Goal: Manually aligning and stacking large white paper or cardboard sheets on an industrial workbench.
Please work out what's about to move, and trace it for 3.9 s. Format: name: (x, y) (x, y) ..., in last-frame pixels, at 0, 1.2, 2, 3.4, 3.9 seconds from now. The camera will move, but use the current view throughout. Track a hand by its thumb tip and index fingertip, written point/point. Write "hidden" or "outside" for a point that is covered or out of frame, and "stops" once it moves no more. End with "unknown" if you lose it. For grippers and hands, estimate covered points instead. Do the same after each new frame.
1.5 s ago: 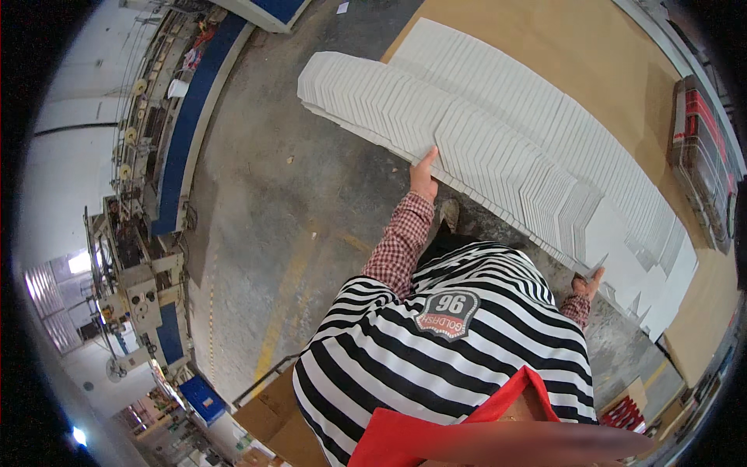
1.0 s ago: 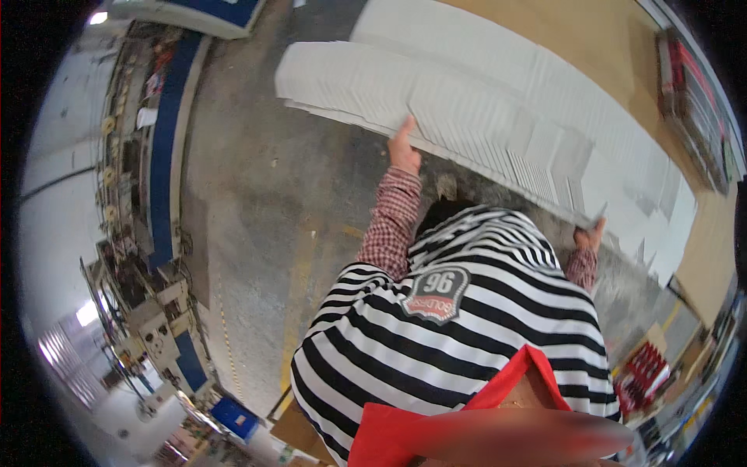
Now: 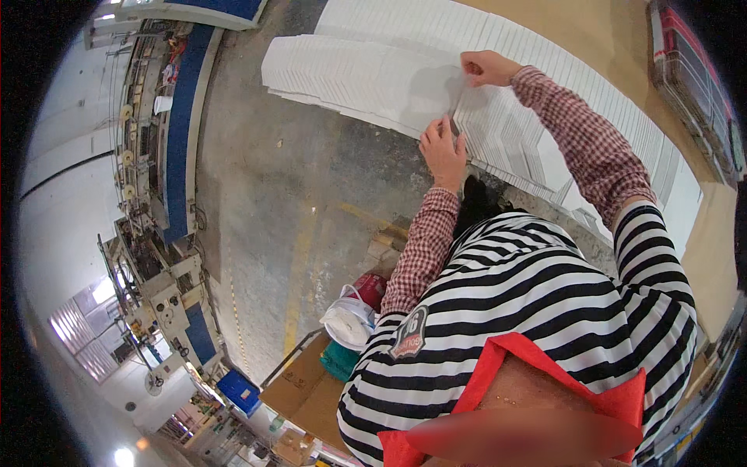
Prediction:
fanned stack of white cardboard blanks: (531, 146) (466, 129) (479, 121) (496, 139) (487, 138)
left hand: (463, 136)/(445, 118) (340, 120)/(371, 108) (431, 129)/(421, 122) (408, 120)/(406, 115) (401, 120)/(401, 123)
right hand: (472, 80)/(474, 70) (564, 148)/(572, 136) (594, 186)/(601, 182) (613, 190)/(615, 188) (613, 195)/(615, 193)

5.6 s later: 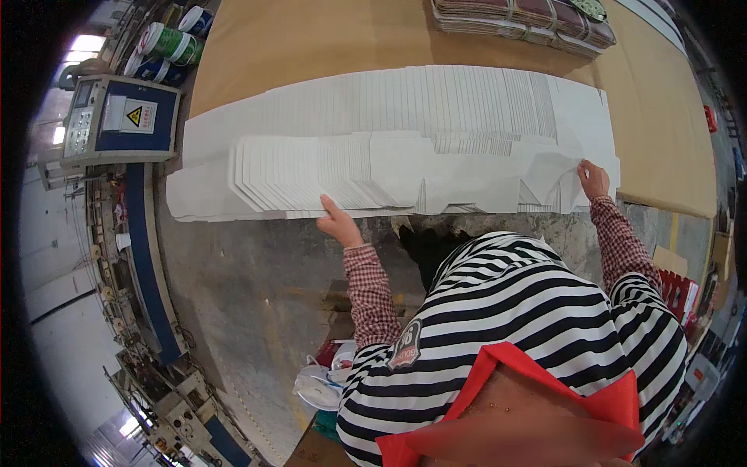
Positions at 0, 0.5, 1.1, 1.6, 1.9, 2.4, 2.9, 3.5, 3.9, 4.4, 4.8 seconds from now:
fanned stack of white cardboard blanks: (409, 175) (396, 176) (406, 159) (373, 179) (344, 177) (345, 183) (359, 180) (368, 175) (361, 181) (347, 172) (371, 167)
left hand: (325, 200)/(337, 207) (330, 205)/(332, 212) (332, 198)/(346, 213) (337, 205)/(352, 207) (312, 224)/(322, 214) (321, 200)/(292, 194) unknown
right hand: (580, 168)/(582, 164) (581, 160)/(583, 160) (596, 154)/(598, 146) (404, 113)/(392, 103) (300, 135)/(292, 133) (277, 147)/(278, 143) (288, 143)/(295, 139) (315, 139)/(327, 137) (309, 142)/(320, 139) (314, 122)/(311, 117) (360, 133)/(355, 125)

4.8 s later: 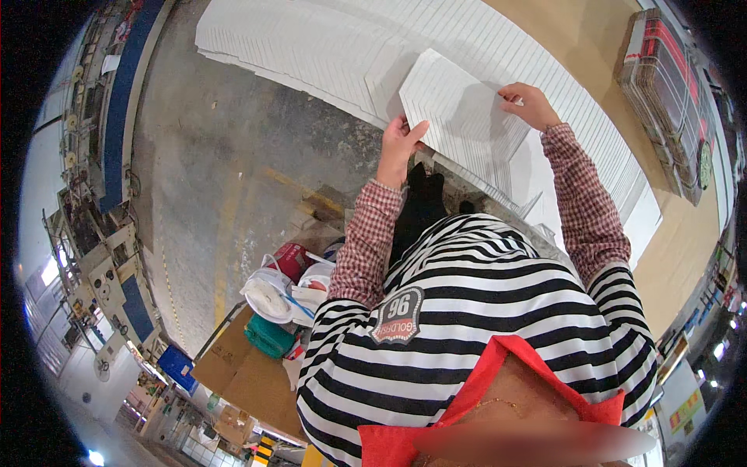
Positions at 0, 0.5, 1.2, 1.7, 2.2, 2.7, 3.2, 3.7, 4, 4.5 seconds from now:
fanned stack of white cardboard blanks: (502, 146) (506, 151) (502, 150) (489, 145) (489, 155) (497, 153) (498, 154) (504, 158) (501, 160) (484, 152)
left hand: (426, 124)/(419, 115) (442, 126)/(432, 112) (445, 126)/(437, 124) (434, 135)/(405, 110) (441, 142)/(408, 114) (447, 150)/(418, 122) (448, 146)/(418, 120) (451, 146)/(422, 118) (454, 149)/(423, 119) (427, 133)/(386, 115)
right hand: (504, 103)/(503, 91) (488, 100)/(483, 85) (484, 94)/(496, 96) (440, 61)/(434, 52) (435, 66)/(445, 64) (450, 66)/(448, 60) (446, 72)/(454, 71) (455, 76)/(462, 75) (453, 74)/(462, 74) (419, 48)/(412, 39)

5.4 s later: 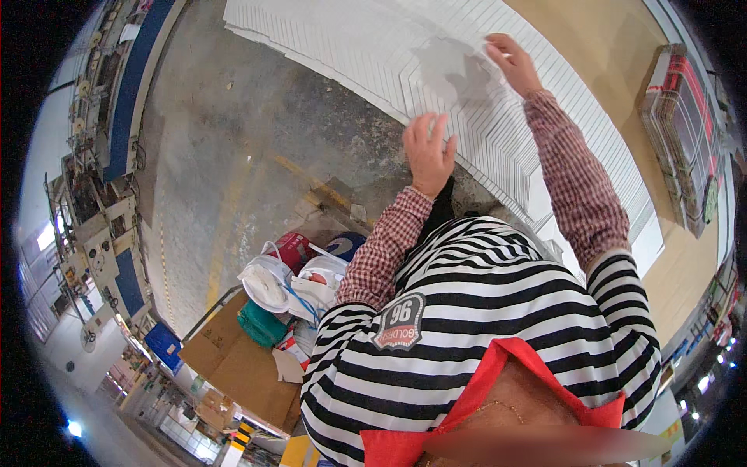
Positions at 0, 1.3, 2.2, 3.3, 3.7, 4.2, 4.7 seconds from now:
fanned stack of white cardboard blanks: (508, 158) (553, 206) (565, 230) (558, 213) (556, 215) (556, 218) (550, 197)
left hand: (457, 138)/(441, 114) (474, 193)/(503, 176) (516, 186)/(507, 167) (517, 187)/(508, 172) (512, 188)/(502, 173) (503, 184)/(498, 176) (489, 176)/(496, 184)
right hand: (489, 53)/(490, 44) (600, 279)/(607, 274) (600, 281)/(606, 276) (600, 284)/(606, 280) (600, 285)/(606, 281) (600, 287)/(605, 284) (606, 287)/(610, 284)

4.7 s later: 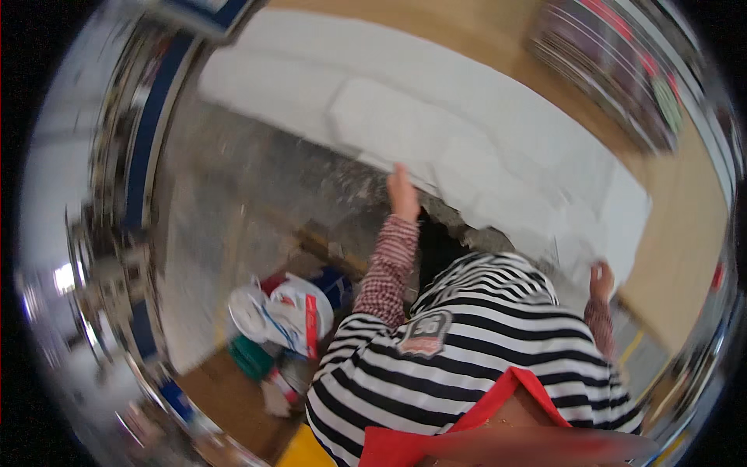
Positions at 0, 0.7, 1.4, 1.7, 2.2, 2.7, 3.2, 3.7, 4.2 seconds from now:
fanned stack of white cardboard blanks: (473, 169) (491, 173) (477, 177) (487, 184) (495, 193) (498, 193) (499, 198) (495, 211) (493, 200)
long row of white cardboard blanks: (479, 103) (479, 103) (479, 103) (479, 103) (479, 103) (479, 103) (479, 103) (479, 103) (493, 118)
left hand: (399, 162)/(412, 170) (419, 166)/(421, 187) (396, 129)/(379, 124) (380, 141)/(399, 133) (458, 184)/(449, 176) (461, 182)/(445, 170) (457, 181)/(454, 172) (442, 180)/(439, 178) (440, 178)/(429, 177)
right hand: (594, 266)/(599, 263) (611, 261)/(611, 260) (609, 262)/(609, 262) (604, 266)/(607, 266) (593, 270)/(601, 260) (593, 274)/(599, 265) (595, 274)/(602, 268) (603, 266)/(609, 261) (646, 222)/(651, 228)

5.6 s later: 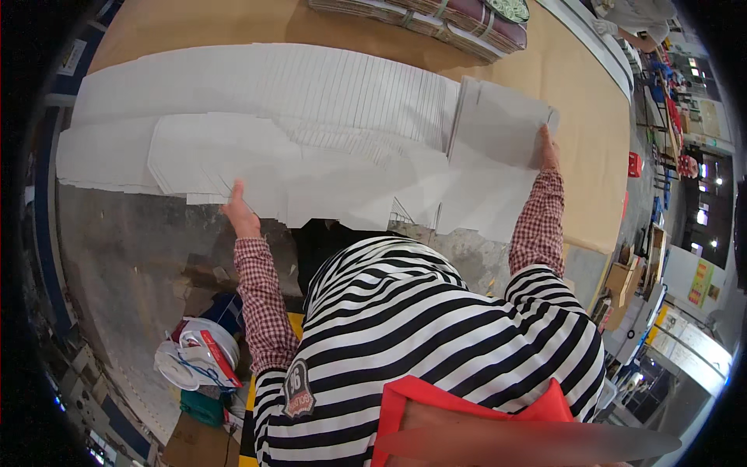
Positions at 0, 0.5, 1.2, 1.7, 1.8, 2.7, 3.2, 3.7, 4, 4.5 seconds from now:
right hand: (545, 124)/(537, 131) (528, 134)/(532, 141) (537, 127)/(534, 130) (527, 129)/(528, 129) (529, 128)/(529, 129) (529, 130)/(527, 132) (525, 134)/(531, 137) (475, 176)/(483, 164) stops

